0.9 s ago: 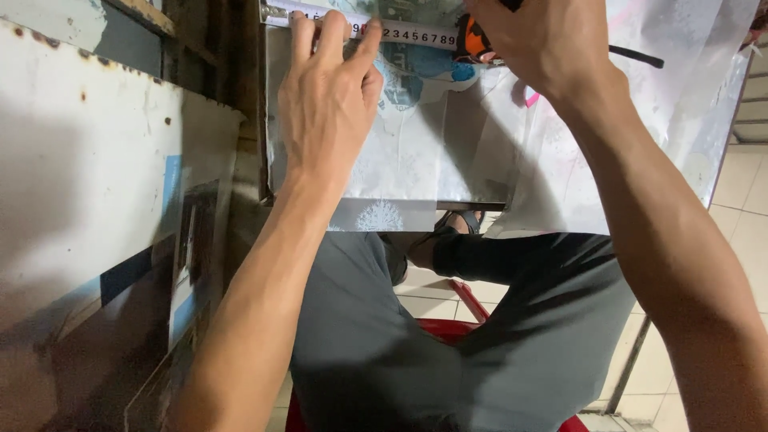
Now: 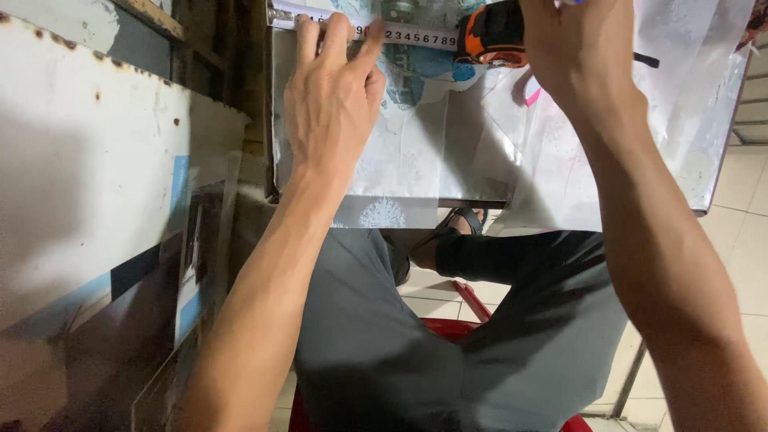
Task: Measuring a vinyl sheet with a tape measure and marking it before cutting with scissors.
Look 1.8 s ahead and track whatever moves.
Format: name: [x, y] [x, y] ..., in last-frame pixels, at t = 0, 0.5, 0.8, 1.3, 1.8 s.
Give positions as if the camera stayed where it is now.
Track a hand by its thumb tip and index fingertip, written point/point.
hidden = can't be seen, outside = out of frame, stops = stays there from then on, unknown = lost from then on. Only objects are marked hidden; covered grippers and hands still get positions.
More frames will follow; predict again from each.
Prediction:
orange and black tape measure: [492, 34] [506, 35] [480, 137] [498, 133] [501, 131]
blue and white pen: hidden [556, 55] [529, 158] [538, 135] [543, 133]
left hand: [358, 64]/[376, 27] [352, 26]/[377, 27] [338, 121]/[359, 130] [326, 142]/[344, 121] [344, 139]/[361, 122]

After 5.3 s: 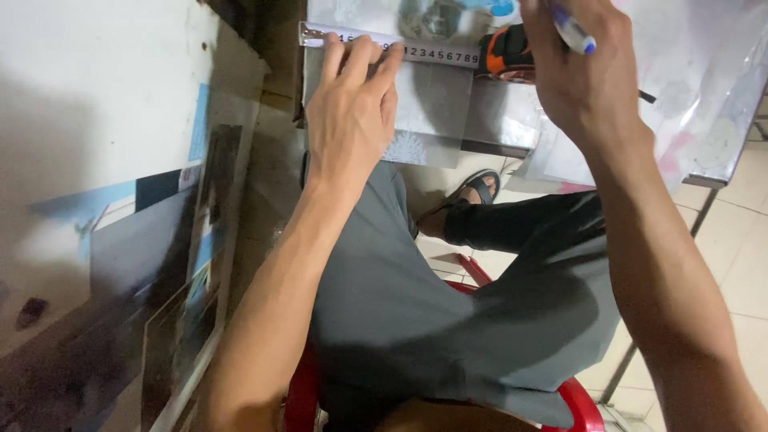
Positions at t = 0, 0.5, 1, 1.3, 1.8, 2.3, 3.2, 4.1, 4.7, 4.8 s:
orange and black tape measure: [509, 53] [526, 38] [519, 13] [513, 50] [533, 64] [530, 61] [513, 86] [520, 89] [522, 95] [522, 95]
blue and white pen: [566, 24] [565, 58] [576, 43] [563, 76] [578, 79] [573, 75] [552, 91] [505, 149] [494, 148] [494, 149]
clear vinyl sheet: [398, 74] [407, 32] [409, 40] stops
left hand: [387, 70]/[398, 47] [405, 42]/[411, 25] outside/[393, 4] [361, 40]/[381, 41] [380, 50]/[406, 51] [371, 73]/[401, 56] [376, 74]/[400, 59] [417, 65]/[399, 77] [414, 67]/[408, 67] [413, 67]/[408, 66]
right hand: [531, 4]/[517, 2] [516, 61]/[549, 35] [501, 44]/[525, 13] [502, 73]/[548, 56] [522, 89]/[565, 65] [522, 87]/[560, 63] [504, 110]/[539, 83] [484, 127]/[497, 140] [477, 127]/[485, 139] [475, 129]/[484, 140]

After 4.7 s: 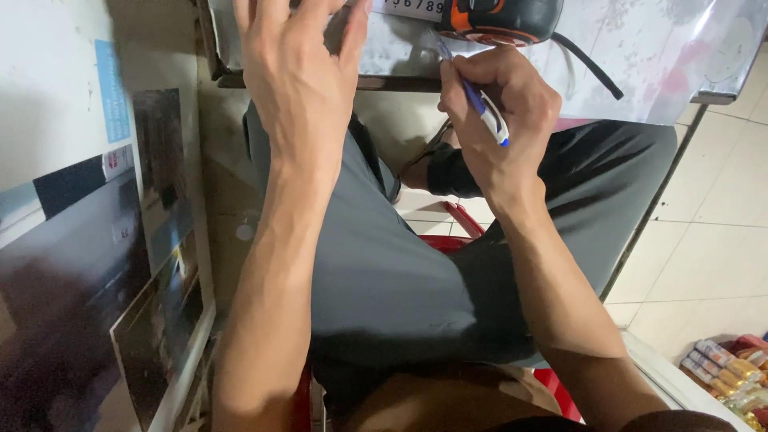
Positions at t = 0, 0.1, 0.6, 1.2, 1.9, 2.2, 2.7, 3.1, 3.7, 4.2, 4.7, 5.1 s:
orange and black tape measure: [504, 17] [505, 17] [504, 15] [501, 15] [507, 9] outside [589, 117] [709, 110] [709, 98] outside outside outside
blue and white pen: [473, 95] [473, 96] [469, 98] [477, 97] outside outside [733, 156] [756, 177] [750, 159] outside outside outside
left hand: outside outside outside outside [351, 6]/[342, 5] outside/[347, 13] [374, 176]/[374, 186] [352, 155]/[346, 162] [368, 151]/[357, 156] [369, 149]/[351, 157] [378, 136]/[373, 140] outside
right hand: [450, 68]/[460, 84] [446, 72]/[459, 85] [447, 74]/[461, 92] [452, 71]/[464, 89] [510, 55]/outside [457, 56]/outside [584, 173]/[689, 119] [687, 127]/outside [677, 118]/outside outside outside outside

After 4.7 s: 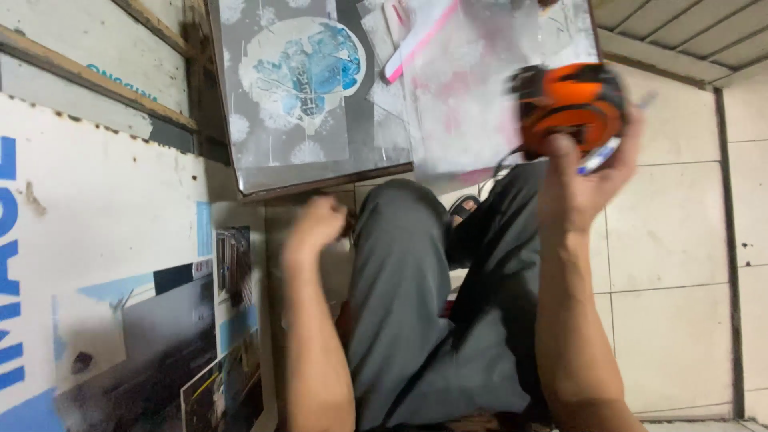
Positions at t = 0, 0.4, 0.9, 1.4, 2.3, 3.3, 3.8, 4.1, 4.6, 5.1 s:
orange and black tape measure: [568, 110] [487, 235] [573, 87] [600, 29] [567, 50] stops
blue and white pen: [614, 142] [602, 198] [653, 106] [627, 49] [649, 39] hidden hidden hidden [401, 12] outside
left hand: [348, 218]/[351, 223] [414, 231]/[414, 203] [522, 76]/[517, 80] [450, 53]/[452, 49] [305, 33]/[307, 37] [295, 82]/[288, 89] [296, 75]/[284, 90] [315, 36]/[313, 36] [267, 52]/[273, 57] [291, 120]/[271, 78]
right hand: [559, 136]/[600, 100] [472, 249]/[523, 182] [556, 109]/[615, 62] [596, 28]/[607, 27] [668, 26]/[651, 23] unknown

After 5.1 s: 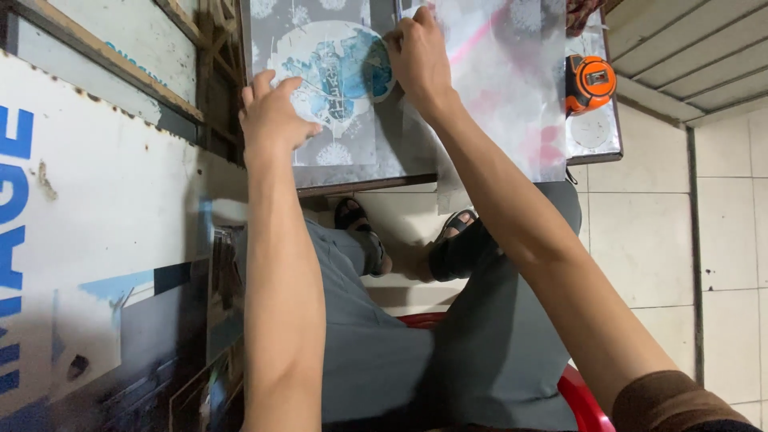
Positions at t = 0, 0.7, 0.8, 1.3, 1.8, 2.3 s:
orange and black tape measure: [590, 83] [590, 83] [590, 83] [616, 101] [440, 174] [416, 187]
blue and white pen: [398, 14] [399, 47] stops
clear vinyl sheet: [314, 74] [314, 87] [319, 90] [314, 97] [320, 114] [320, 114]
left hand: [318, 125]/[300, 80] [331, 153]/[305, 123] [334, 150]/[310, 124] [325, 150]/[313, 124] [387, 151]/[397, 144] [387, 186]/[386, 172]
right hand: [392, 39]/[390, 38] [486, 127]/[484, 114] [554, 99]/[574, 80] [591, 93]/[611, 80] [420, 209]/[439, 143] [403, 210]/[397, 157]

